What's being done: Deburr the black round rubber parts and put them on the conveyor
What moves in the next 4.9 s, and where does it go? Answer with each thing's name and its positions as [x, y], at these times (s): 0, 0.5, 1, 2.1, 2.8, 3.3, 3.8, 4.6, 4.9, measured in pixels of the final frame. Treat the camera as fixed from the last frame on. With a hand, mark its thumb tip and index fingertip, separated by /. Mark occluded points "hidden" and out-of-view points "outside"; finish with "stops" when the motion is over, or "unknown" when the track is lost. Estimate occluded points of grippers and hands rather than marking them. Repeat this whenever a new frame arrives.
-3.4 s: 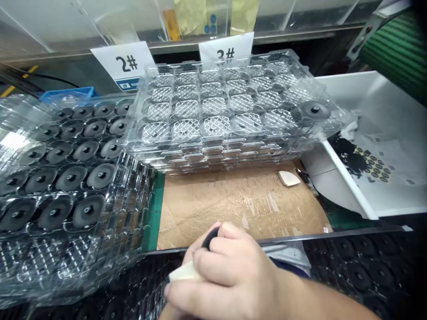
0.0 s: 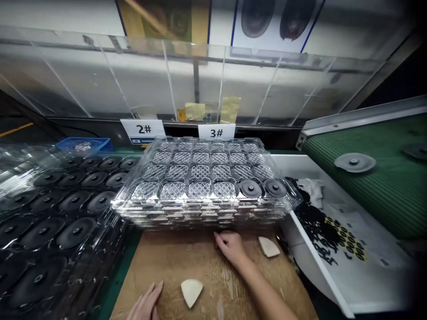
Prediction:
white wedge-shaped sponge: [191, 292] [191, 292] [191, 292] [184, 297] [124, 319] [178, 303] [210, 294] outside outside
black round rubber part: [354, 163] [354, 163] [335, 162] outside outside outside outside [171, 315] outside
right hand: [213, 238]/[213, 232] [269, 192]/[269, 190] [317, 176]/[315, 158] [180, 301]/[180, 290] outside outside [211, 294]/[203, 283] outside outside

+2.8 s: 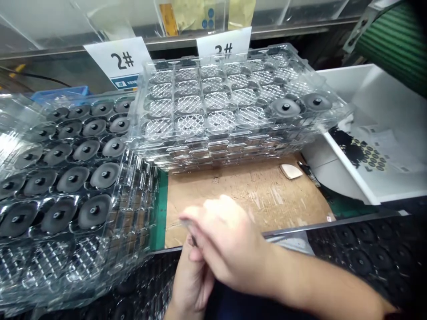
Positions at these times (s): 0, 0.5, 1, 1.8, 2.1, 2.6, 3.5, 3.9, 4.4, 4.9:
white wedge-shaped sponge: [187, 223] [224, 212] [246, 206] [221, 232] [248, 230] [246, 222] [234, 216] [253, 210] [251, 218] [246, 230]
black round rubber part: [193, 239] [212, 235] [232, 231] [223, 218] [230, 229] [223, 226] [214, 219] [216, 215] [221, 212] [225, 219]
right hand: [205, 242]/[188, 236] [239, 260]/[215, 262] [249, 205]/[239, 200] [247, 243]/[226, 230] [272, 248]/[251, 233] [258, 245]/[239, 237] [248, 217]/[234, 208] [256, 207]/[246, 203] [243, 235]/[221, 221] [258, 236]/[240, 223]

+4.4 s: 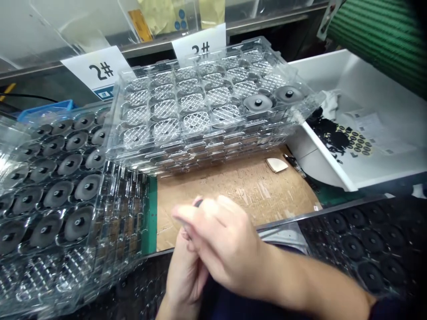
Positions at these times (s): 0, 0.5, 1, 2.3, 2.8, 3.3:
white wedge-shaped sponge: [228, 216] [215, 229] [231, 211] [240, 247] [194, 233] [206, 230]
black round rubber part: [195, 213] [198, 221] [188, 212] [187, 222] [198, 223] [202, 221]
left hand: [196, 228]/[195, 205] [195, 230]/[188, 201] [171, 221]/[177, 196] [186, 239]/[183, 202] [201, 231]/[191, 202] [195, 230]/[192, 197]
right hand: [203, 235]/[184, 224] [223, 234]/[206, 224] [232, 206]/[223, 206] [235, 238]/[228, 245] [206, 243]/[186, 239] [231, 242]/[210, 241]

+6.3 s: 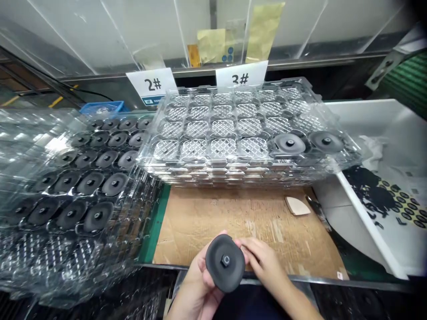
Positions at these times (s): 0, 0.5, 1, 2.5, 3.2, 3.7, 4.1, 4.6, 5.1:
white wedge-shaped sponge: hidden [249, 250] [227, 279] [201, 241] [197, 273] [229, 256] [194, 316] [220, 263] [231, 242]
black round rubber part: [225, 262] [246, 280] [243, 302] [204, 267] [206, 254] [215, 270] [209, 275] [202, 281] [201, 281]
left hand: [214, 273]/[224, 235] [232, 258]/[264, 281] [245, 270]/[247, 259] [195, 300]/[195, 236] [209, 287]/[202, 235] [208, 284]/[213, 239] unknown
right hand: [245, 247]/[237, 244] [246, 270]/[240, 272] [252, 287]/[230, 299] [216, 261]/[201, 250] [217, 290]/[197, 283] [232, 274]/[216, 267] [211, 314]/[190, 316] [231, 252]/[222, 245] [235, 248]/[229, 235]

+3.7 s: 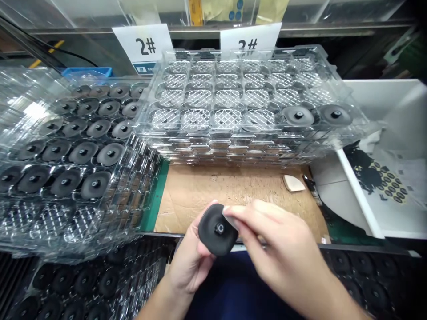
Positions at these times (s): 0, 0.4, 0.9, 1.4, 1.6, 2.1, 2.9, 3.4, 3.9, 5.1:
white wedge-shaped sponge: [231, 220] [199, 265] [220, 229] [228, 214] stops
black round rubber part: [218, 229] [213, 233] [206, 238] [205, 238] [217, 237] [216, 253] [245, 250] [326, 293] outside hidden
right hand: [236, 230]/[221, 225] [219, 259]/[197, 263] [229, 221]/[221, 216] [234, 218]/[227, 207] [240, 220]/[235, 209] [231, 260]/[224, 250] [268, 242]/[263, 241] [350, 299]/[317, 282] outside outside

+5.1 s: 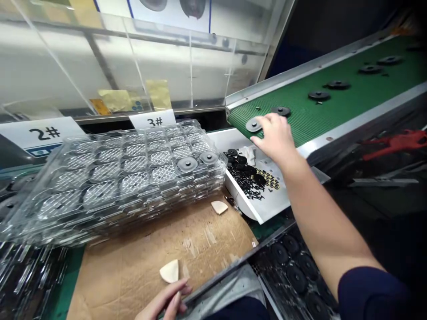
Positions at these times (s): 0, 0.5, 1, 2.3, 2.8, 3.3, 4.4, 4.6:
white wedge-shaped sponge: [170, 271] [170, 271] hidden outside [104, 299] outside [152, 299] [85, 295]
black round rubber part: [255, 124] [218, 220] [144, 315] outside outside outside [105, 309] [121, 311]
right hand: [249, 141]/[252, 123] [205, 231]/[199, 194] outside/[123, 287] outside outside [110, 313]/[88, 319] [155, 287]/[150, 286] [106, 294]/[95, 273]

